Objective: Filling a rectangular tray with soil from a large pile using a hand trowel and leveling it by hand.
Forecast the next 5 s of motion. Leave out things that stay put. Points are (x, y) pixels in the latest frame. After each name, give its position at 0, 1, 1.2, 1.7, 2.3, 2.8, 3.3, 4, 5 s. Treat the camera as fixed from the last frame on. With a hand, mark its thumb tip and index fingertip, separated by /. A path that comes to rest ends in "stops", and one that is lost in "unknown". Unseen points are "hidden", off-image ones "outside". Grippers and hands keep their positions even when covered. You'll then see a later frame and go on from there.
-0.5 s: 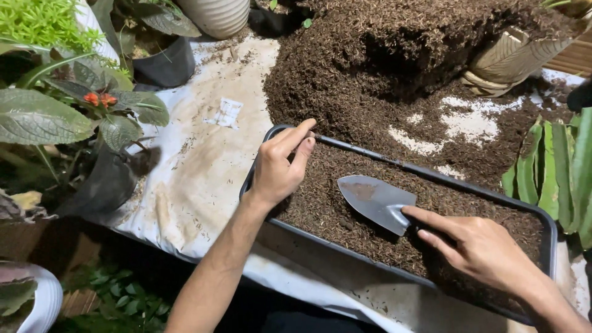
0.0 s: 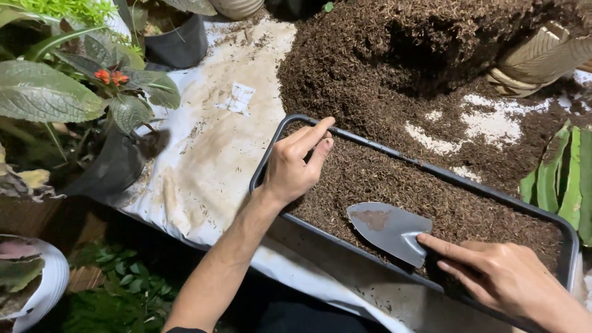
metal hand trowel: (404, 237) (395, 240) (402, 236) (380, 224) (383, 201) (406, 205) (393, 187) (395, 181) (385, 204)
left hand: (331, 144)/(330, 121) (326, 143)/(323, 120) (327, 143)/(324, 120) (326, 143)/(324, 120) (314, 135)/(311, 111) (313, 138)/(307, 111) (277, 137)/(292, 108) (288, 138)/(304, 110) (295, 142)/(309, 114)
right hand: (444, 269)/(417, 232) (437, 271)/(411, 237) (443, 272)/(421, 233) (413, 254)/(393, 221) (419, 231)/(397, 197) (438, 238)/(424, 202) (423, 216)/(407, 181) (422, 209)/(407, 175) (421, 234)/(400, 198)

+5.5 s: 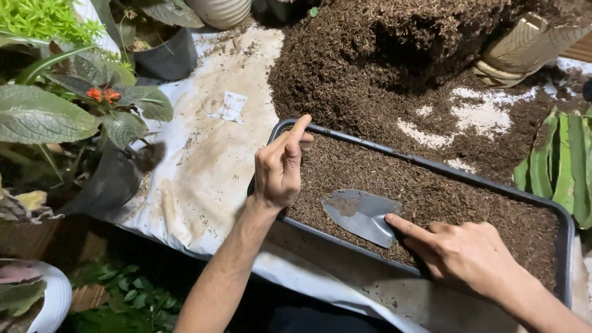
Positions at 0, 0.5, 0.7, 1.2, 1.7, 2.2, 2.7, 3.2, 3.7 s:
metal hand trowel: (374, 219) (392, 226) (396, 238) (395, 237) (400, 218) (414, 223) (409, 198) (417, 188) (484, 165)
left hand: (294, 147)/(308, 118) (297, 147)/(308, 119) (297, 147)/(309, 118) (297, 148)/(307, 121) (301, 150)/(311, 122) (302, 151)/(314, 123) (305, 150)/(316, 123) (308, 152)/(318, 126) (326, 133)/(327, 113)
right hand: (410, 246)/(389, 214) (435, 256)/(409, 220) (457, 270)/(419, 235) (443, 265)/(415, 233) (435, 245)/(415, 212) (453, 251)/(431, 219) (445, 224)/(424, 194) (451, 216)/(432, 183) (522, 201)/(504, 166)

